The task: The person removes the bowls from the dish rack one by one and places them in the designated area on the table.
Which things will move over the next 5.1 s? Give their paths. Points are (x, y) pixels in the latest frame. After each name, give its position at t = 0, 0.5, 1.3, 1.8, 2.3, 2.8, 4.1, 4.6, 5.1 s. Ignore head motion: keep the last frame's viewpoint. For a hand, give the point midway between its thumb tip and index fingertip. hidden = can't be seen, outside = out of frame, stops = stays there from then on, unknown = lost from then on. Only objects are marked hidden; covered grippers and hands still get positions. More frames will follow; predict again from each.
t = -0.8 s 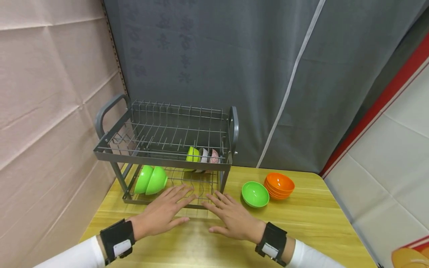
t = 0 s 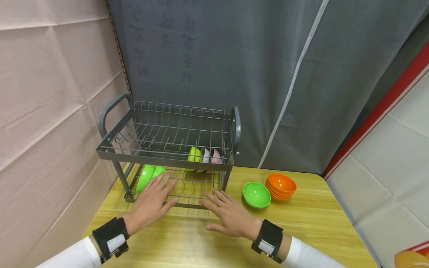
green plastic bowl: (160, 175) (160, 175) (160, 178) (160, 179) (165, 181) (171, 183) (177, 186) (182, 187) (185, 187)
left hand: (178, 190) (169, 182) (156, 174) (154, 181) (159, 182) (166, 186) (176, 204) (178, 207) (186, 209)
right hand: (203, 216) (197, 215) (195, 214) (192, 209) (189, 203) (186, 200) (181, 207) (189, 210) (191, 208)

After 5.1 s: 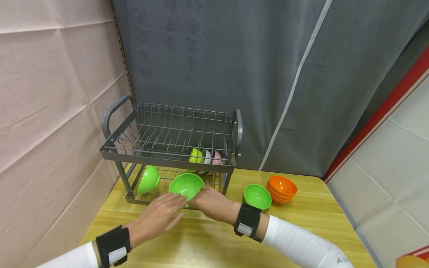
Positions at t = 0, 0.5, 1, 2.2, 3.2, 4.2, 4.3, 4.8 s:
green plastic bowl: (186, 188) (191, 191) (194, 193) (206, 202) (217, 205) (227, 209) (228, 210) (235, 211)
left hand: (187, 210) (192, 212) (195, 216) unknown
right hand: (192, 209) (198, 212) (203, 215) (216, 224) (228, 229) (238, 234) (239, 234) (246, 236)

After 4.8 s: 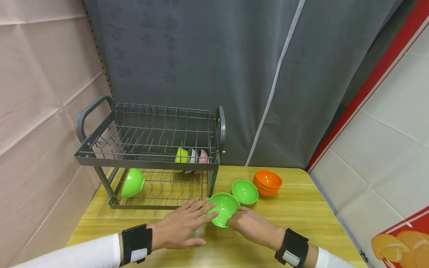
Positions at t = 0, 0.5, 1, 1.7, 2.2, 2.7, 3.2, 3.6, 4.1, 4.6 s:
green plastic bowl: (223, 208) (226, 210) (233, 209) (241, 201) (243, 188) (242, 185) (243, 187) stops
left hand: (214, 230) (216, 232) (220, 230) (229, 231) unknown
right hand: (235, 231) (238, 233) (245, 232) (251, 224) (252, 209) (250, 203) (249, 204) (245, 204) (234, 207) (228, 213)

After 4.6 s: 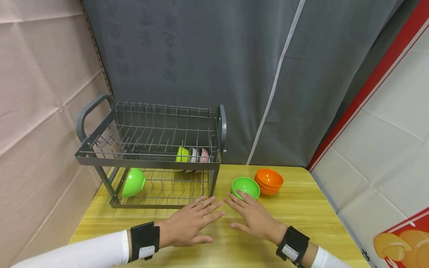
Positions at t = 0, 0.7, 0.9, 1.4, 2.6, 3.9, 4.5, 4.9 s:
left hand: (221, 228) (214, 224) unknown
right hand: (229, 213) (222, 220) (219, 221) (211, 222) (201, 221) (185, 221) (178, 222) unknown

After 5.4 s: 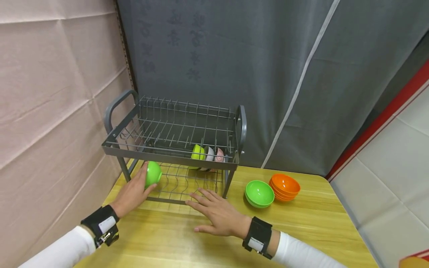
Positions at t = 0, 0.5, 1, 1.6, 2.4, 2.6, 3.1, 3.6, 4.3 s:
green plastic bowl: (152, 173) (152, 174) (154, 175) (166, 176) (174, 183) (177, 184) (182, 186) (185, 188) (195, 193)
left hand: (150, 173) (148, 177) (151, 176) (163, 181) (172, 200) (174, 204) (176, 209) (178, 210) (195, 212)

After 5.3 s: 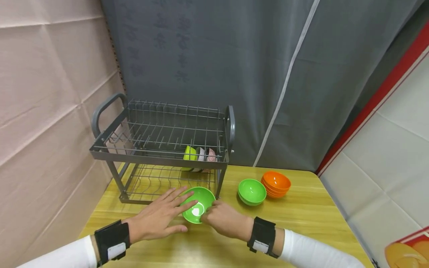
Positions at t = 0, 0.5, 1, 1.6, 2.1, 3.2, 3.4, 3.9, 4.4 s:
green plastic bowl: (198, 204) (204, 205) (210, 206) (219, 208) (227, 209) (243, 202) (246, 199) (252, 190) (253, 185)
left hand: (194, 217) (198, 218) (200, 216) (202, 217) (208, 218) (225, 223) (227, 223) unknown
right hand: (210, 226) (215, 227) (220, 229) (229, 232) (238, 232) (252, 224) (255, 221) (260, 209) (259, 203)

